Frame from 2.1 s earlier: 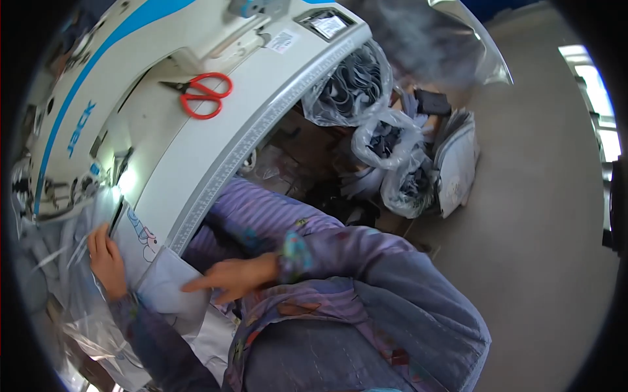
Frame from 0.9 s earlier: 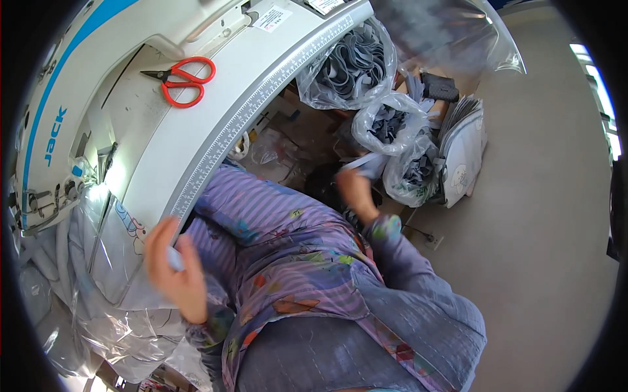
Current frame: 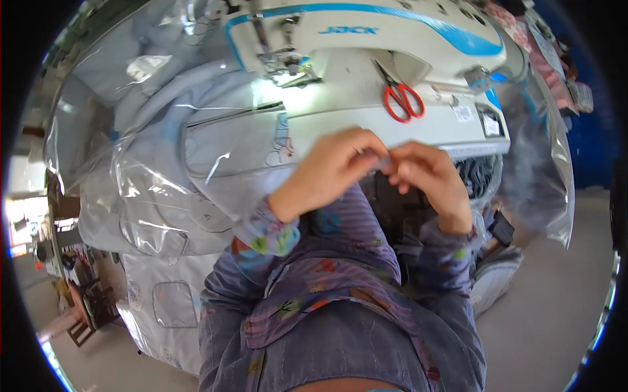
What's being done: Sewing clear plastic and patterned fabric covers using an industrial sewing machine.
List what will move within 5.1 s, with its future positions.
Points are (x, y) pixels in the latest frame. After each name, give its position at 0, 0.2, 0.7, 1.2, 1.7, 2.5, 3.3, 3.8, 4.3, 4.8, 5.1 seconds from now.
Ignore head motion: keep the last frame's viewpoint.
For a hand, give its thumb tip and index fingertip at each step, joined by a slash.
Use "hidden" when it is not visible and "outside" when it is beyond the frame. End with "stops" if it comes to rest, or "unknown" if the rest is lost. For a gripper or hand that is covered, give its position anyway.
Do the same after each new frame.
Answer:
gray patterned fabric and clear plastic cover: (177, 162) (177, 162) (153, 166) (147, 157) (158, 162) (161, 172) (159, 164) (163, 166) (166, 159) (163, 150) (170, 170)
light gray fabric strip: (384, 163) (358, 167) (378, 110) (166, 113) (186, 136) (191, 128) (192, 113) (194, 131) (193, 109) (179, 96) (179, 96)
left hand: (370, 161)/(376, 147) (358, 170)/(355, 150) (251, 150)/(249, 139) (270, 104)/(257, 97) (278, 141)/(275, 121) (288, 151)/(287, 132) (279, 131)/(280, 113) (283, 127)/(284, 104) (284, 119)/(283, 106) (263, 152)/(264, 140) (295, 176)/(295, 167)
right hand: (394, 160)/(386, 162) (390, 169)/(389, 171) (358, 96)/(356, 98) (251, 123)/(255, 123) (285, 107)/(291, 113) (290, 103)/(296, 110) (301, 107)/(291, 100) (301, 109)/(294, 102) (311, 88)/(311, 80) (329, 182)/(326, 182) (286, 216)/(279, 215)

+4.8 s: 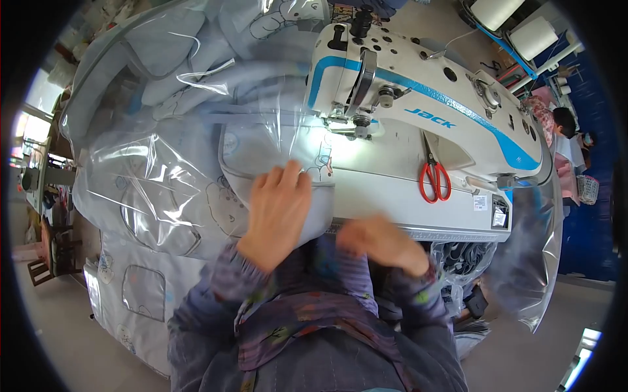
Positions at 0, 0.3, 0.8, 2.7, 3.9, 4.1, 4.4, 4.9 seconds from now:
gray patterned fabric and clear plastic cover: (196, 157) (191, 171) (188, 177) (183, 199) (194, 187) (194, 184) (197, 176) (196, 170)
left hand: (296, 191)/(301, 180) (322, 227)/(325, 220) (284, 238)/(300, 213) (180, 251)/(173, 226) (312, 216)/(317, 190) (322, 219)/(320, 196) (315, 216)/(317, 191) (317, 204)/(320, 180)
right hand: (347, 236)/(343, 234) (287, 247)/(280, 244) (298, 280)/(305, 243) (262, 297)/(248, 290) (294, 289)/(293, 247) (297, 279)/(295, 240) (299, 274)/(298, 238) (304, 271)/(303, 238)

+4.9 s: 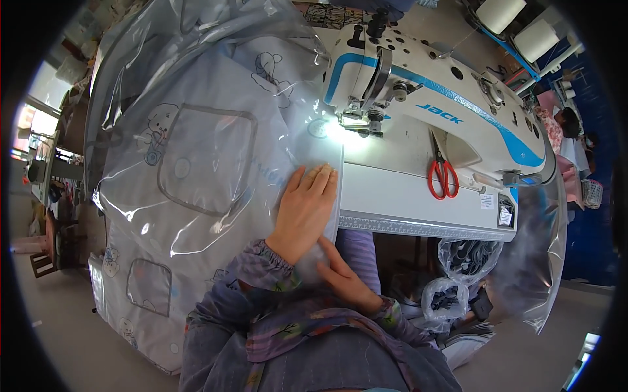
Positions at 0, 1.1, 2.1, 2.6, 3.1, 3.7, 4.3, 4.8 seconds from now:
gray patterned fabric and clear plastic cover: (211, 162) (234, 142) (225, 144) (222, 145) (220, 152) (190, 164) (200, 166) (206, 169)
dark gray fabric strip: hidden hidden (491, 262) (499, 259) (505, 256) (227, 175) (256, 161) (258, 166)
left hand: (330, 198)/(333, 174) (313, 228)/(322, 196) (303, 222)/(308, 201) (304, 223)/(310, 203) (305, 220)/(312, 208) (280, 145)/(289, 148) (319, 210)/(319, 193) (311, 213)/(320, 195)
right hand: (315, 265)/(314, 233) (427, 251)/(420, 254) (491, 258)/(491, 259) (503, 253)/(501, 256) (506, 242)/(503, 240) (288, 207)/(280, 197) (334, 189)/(335, 184) (340, 185)/(346, 176)

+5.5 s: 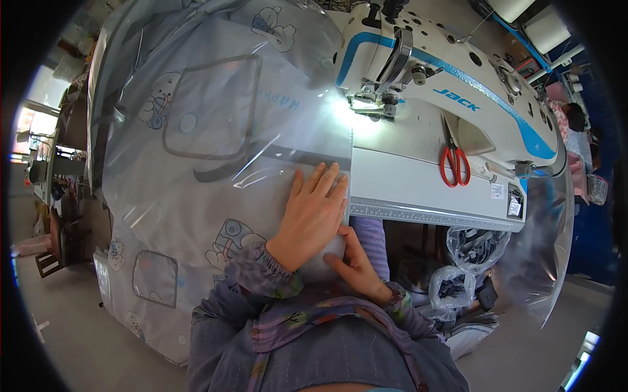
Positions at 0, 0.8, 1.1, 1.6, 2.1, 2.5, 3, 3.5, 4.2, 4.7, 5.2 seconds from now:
gray patterned fabric and clear plastic cover: (216, 157) (216, 139) (219, 143) (223, 173) (221, 173) (221, 143) (223, 122) (220, 99) (220, 82) (214, 84) (205, 134)
dark gray fabric strip: (271, 152) (268, 100) (266, 86) (266, 86) (266, 86) (266, 86) (266, 86) (266, 86) (266, 86) (266, 86) hidden
left hand: (341, 201)/(344, 177) (356, 156)/(346, 133) (348, 170)/(344, 143) (304, 260)/(322, 240) (300, 265)/(317, 248) (301, 250)/(318, 235) (301, 216)/(318, 203) (308, 179)/(321, 168) (316, 124)/(329, 116) (171, 152)/(180, 123) (328, 275)/(329, 260)
right hand: (326, 260)/(326, 230) (327, 218)/(332, 177) (337, 217)/(345, 185) (339, 253)/(342, 237) (338, 252)/(348, 229) (337, 245)/(344, 228) (342, 213)/(340, 193) (349, 187)/(345, 172) (356, 145)/(352, 125) (344, 187)/(337, 174) (273, 245)/(265, 232)

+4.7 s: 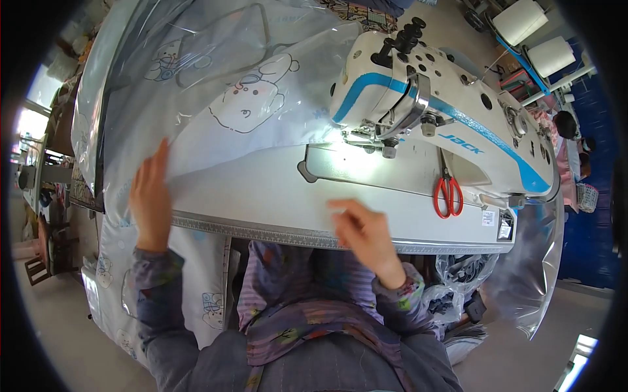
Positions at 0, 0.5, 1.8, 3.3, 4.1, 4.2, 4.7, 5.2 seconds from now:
gray patterned fabric and clear plastic cover: (201, 103) (192, 164) (181, 168) (195, 167) (195, 163) (195, 164) (184, 162) (193, 140)
left hand: (157, 179)/(165, 148) (320, 310)/(321, 296) (315, 210)/(326, 187) (330, 213)/(339, 174) (328, 191)/(338, 158) (328, 189)/(337, 158) (147, 238)/(129, 217) (234, 262)/(243, 238)
right hand: (336, 221)/(328, 206) (263, 278)/(255, 263) (262, 248)/(244, 242) (304, 299)/(295, 282) (318, 262)/(319, 237) (321, 252)/(322, 226) (319, 249)/(335, 206) (310, 244)/(324, 205)

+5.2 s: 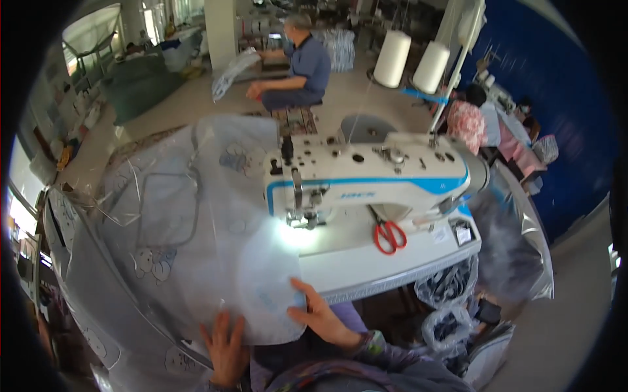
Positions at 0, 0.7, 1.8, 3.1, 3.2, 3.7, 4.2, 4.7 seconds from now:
gray patterned fabric and clear plastic cover: (182, 250) (173, 245) (173, 245) (173, 245) (173, 245) (164, 262) (172, 266) (174, 263)
left hand: (235, 344)/(237, 321) (266, 377)/(268, 371) (243, 376)/(246, 372) (280, 372)/(293, 369) (284, 349)/(292, 345) (167, 344)/(153, 333) (197, 339)/(196, 331) (195, 330)/(196, 323)
right hand: (290, 312)/(292, 280) (332, 332)/(319, 314) (379, 383)/(366, 383) outside/(350, 385) (344, 366)/(325, 349) (292, 314)/(287, 297) (294, 250)/(292, 237) (296, 248)/(295, 239)

